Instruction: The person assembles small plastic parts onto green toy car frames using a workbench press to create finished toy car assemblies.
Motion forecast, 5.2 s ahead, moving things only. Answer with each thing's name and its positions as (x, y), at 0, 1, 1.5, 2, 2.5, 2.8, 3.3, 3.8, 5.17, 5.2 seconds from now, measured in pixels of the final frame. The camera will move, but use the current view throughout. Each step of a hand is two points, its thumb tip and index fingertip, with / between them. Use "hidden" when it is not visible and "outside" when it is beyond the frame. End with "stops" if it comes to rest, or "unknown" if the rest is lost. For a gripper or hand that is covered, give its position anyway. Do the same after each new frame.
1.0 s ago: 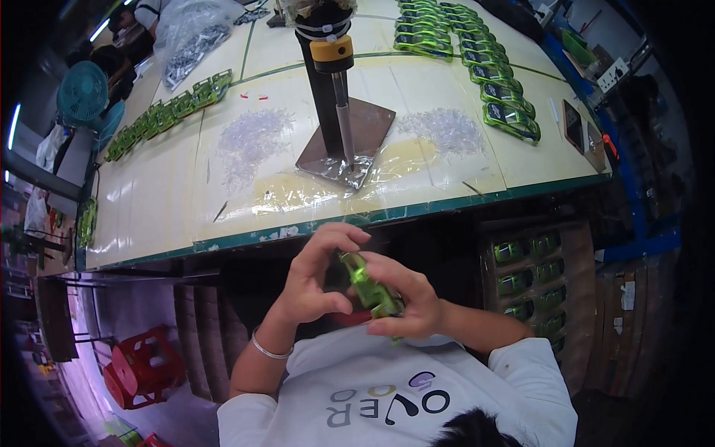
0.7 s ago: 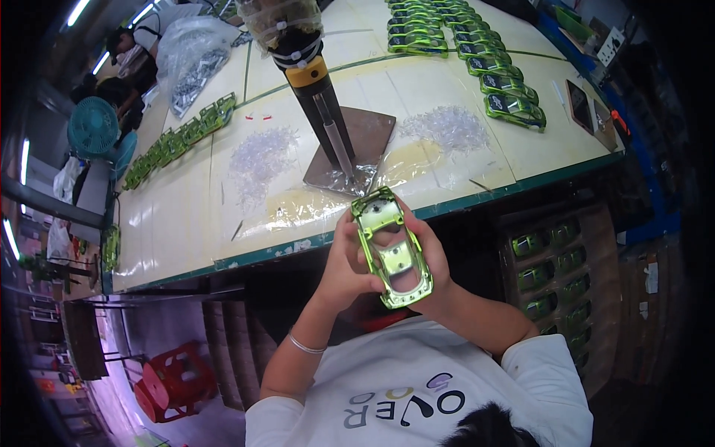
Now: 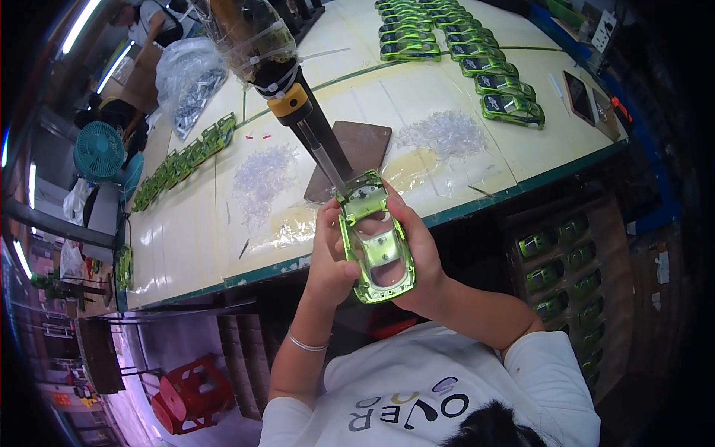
green toy car frame: (375, 238) (392, 237) (392, 224) (394, 216) (397, 215) (398, 224) (479, 126) (411, 71) hidden hidden
left hand: (362, 271)/(345, 195) (383, 262)/(353, 198) (386, 291)/(335, 212) (392, 318)/(330, 214) (399, 326)/(334, 215) (382, 307)/(336, 226) outside unknown
right hand: (391, 201)/(369, 182) (421, 198)/(373, 202) (404, 188)/(371, 210) (406, 181)/(369, 203) (412, 179)/(377, 205) (414, 188)/(374, 213) (494, 100)/(462, 104) (423, 82)/(414, 58) (477, 176)/(473, 168) (477, 175)/(474, 167)

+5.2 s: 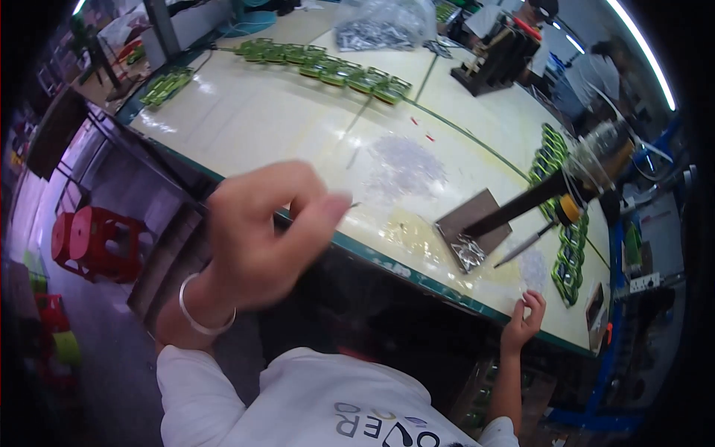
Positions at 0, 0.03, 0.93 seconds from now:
left hand: (337, 202)/(307, 224) (312, 169)/(289, 188) (181, 90)/(160, 81)

